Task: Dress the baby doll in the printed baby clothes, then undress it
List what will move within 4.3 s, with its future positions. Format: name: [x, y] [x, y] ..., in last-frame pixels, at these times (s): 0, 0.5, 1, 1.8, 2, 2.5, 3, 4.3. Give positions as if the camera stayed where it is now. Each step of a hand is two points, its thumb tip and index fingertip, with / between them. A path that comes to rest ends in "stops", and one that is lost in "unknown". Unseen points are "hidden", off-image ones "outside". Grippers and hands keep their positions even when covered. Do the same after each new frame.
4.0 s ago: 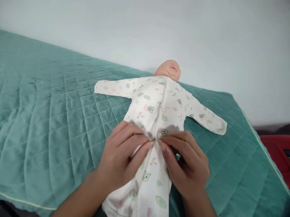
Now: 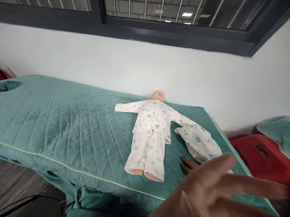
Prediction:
left hand: [170, 185]/[198, 169] [135, 132]/[135, 136] [155, 99]/[159, 100] [156, 101]/[160, 100] [156, 101]/[160, 100] [157, 101]/[162, 101] [156, 105]/[158, 107] [158, 106]/[160, 108]

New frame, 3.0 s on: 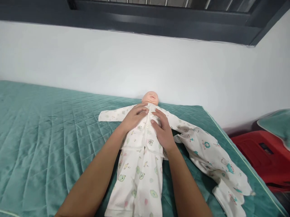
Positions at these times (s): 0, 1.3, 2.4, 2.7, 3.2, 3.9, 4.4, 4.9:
left hand: [148, 111]/[150, 113] [150, 113]/[153, 115] [146, 126]/[149, 126] [145, 126]/[149, 124] [146, 125]/[149, 125] [147, 127]/[148, 126] [146, 125]/[150, 124] [148, 125]/[151, 122]
right hand: [153, 121]/[152, 113] [152, 120]/[153, 114] [151, 124]/[147, 125] [149, 125]/[147, 126] [148, 125]/[152, 126] [148, 126]/[153, 124] [152, 124]/[153, 122] [154, 121]/[156, 123]

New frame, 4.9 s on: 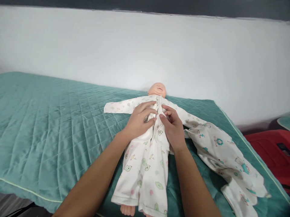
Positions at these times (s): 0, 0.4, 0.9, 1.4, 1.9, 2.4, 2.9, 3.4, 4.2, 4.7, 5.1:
baby doll: [153, 116] [153, 116] [153, 116] [153, 116] [153, 116] [153, 116] [150, 114] [155, 113] [163, 112] [154, 115] [155, 115]
white printed baby shirt: [158, 119] [169, 117] [173, 121] [177, 121] [175, 128] [178, 124] [129, 123] [131, 121] [135, 121] [133, 122] [133, 122]
left hand: [154, 118]/[157, 115] [146, 110]/[144, 108] [123, 103]/[122, 103] [127, 104]/[131, 99] [134, 104]/[138, 99] [127, 103]/[131, 100] [131, 107]/[131, 100] [128, 108]/[128, 100] [124, 105]/[123, 103] [125, 103]/[128, 96] [133, 105]/[134, 100]
right hand: [161, 114]/[163, 116] [171, 111]/[173, 111] [176, 117]/[176, 116] [185, 118]/[188, 111] [173, 112]/[172, 103] [175, 113]/[178, 104] [133, 105]/[131, 100] [140, 102]/[137, 100] [146, 98]/[149, 96] [136, 103]/[136, 100] [166, 103]/[163, 97]

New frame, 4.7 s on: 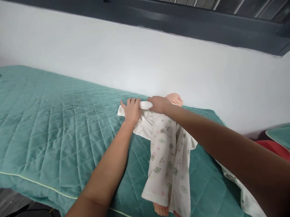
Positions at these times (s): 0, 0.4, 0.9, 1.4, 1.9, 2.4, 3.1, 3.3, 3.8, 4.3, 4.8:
baby doll: [168, 120] [169, 120] [166, 118] [166, 118] [166, 118] [158, 115] [153, 112] [150, 111] [154, 114] [159, 115] [160, 115]
white printed baby shirt: [145, 125] [145, 125] [184, 131] [184, 132] [184, 131] [185, 134] [185, 130] [185, 128] [205, 132] stops
white printed baby pants: [169, 160] [169, 160] [169, 160] [169, 160] [169, 160] [169, 160] [169, 160] [169, 160] [169, 160] [169, 160] [166, 152]
left hand: [138, 107]/[142, 100] [146, 109]/[146, 105] [136, 106]/[138, 102] [134, 107]/[134, 103] [160, 107]/[161, 104] [183, 121]/[184, 120] [176, 110]/[177, 109] [176, 108]/[178, 106] [180, 117]/[181, 113] [167, 102]/[165, 101] [167, 107]/[163, 106]
right hand: [150, 107]/[149, 105] [180, 110]/[176, 105] [183, 117]/[180, 110] [192, 117]/[189, 113] [191, 117]/[188, 117] [191, 117]/[187, 118] [195, 116]/[190, 116] [193, 116]/[191, 115] [191, 119]/[201, 106] [179, 115]/[181, 109] [170, 118]/[173, 107]

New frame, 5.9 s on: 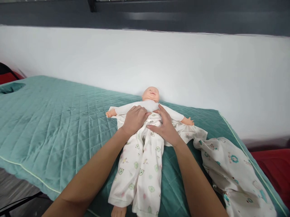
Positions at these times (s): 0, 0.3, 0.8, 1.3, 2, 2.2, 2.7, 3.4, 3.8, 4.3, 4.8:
white printed baby pants: [140, 164] [141, 164] [140, 165] [139, 166] [137, 170] [137, 171] [137, 170] [139, 165] [145, 154] [145, 159] [142, 160]
left hand: [149, 112]/[145, 116] [148, 112]/[145, 115] [142, 112]/[136, 122] [134, 131]/[132, 131] [133, 131]/[131, 131] [132, 131]/[132, 131] [131, 131]/[130, 130] [134, 127]/[134, 127] [140, 121]/[143, 120] [138, 140]/[136, 142] [136, 138]/[138, 133]
right hand: [148, 126]/[153, 113] [147, 125]/[153, 116] [149, 125]/[154, 123] [155, 125]/[155, 123] [153, 139]/[158, 141] [154, 145]/[157, 147] [153, 146]/[161, 152] [154, 147]/[157, 139] [158, 136]/[164, 135] [161, 138]/[163, 138] [155, 149]/[161, 152]

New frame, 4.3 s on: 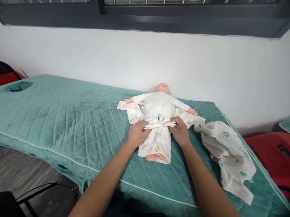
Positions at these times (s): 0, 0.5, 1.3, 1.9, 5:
left hand: [149, 126]/[147, 128] [147, 125]/[148, 120] [148, 128]/[147, 130] [146, 134]/[145, 137] unknown
right hand: [168, 124]/[170, 124] [164, 131]/[169, 134] [165, 130]/[168, 131] [164, 140]/[164, 139] unknown

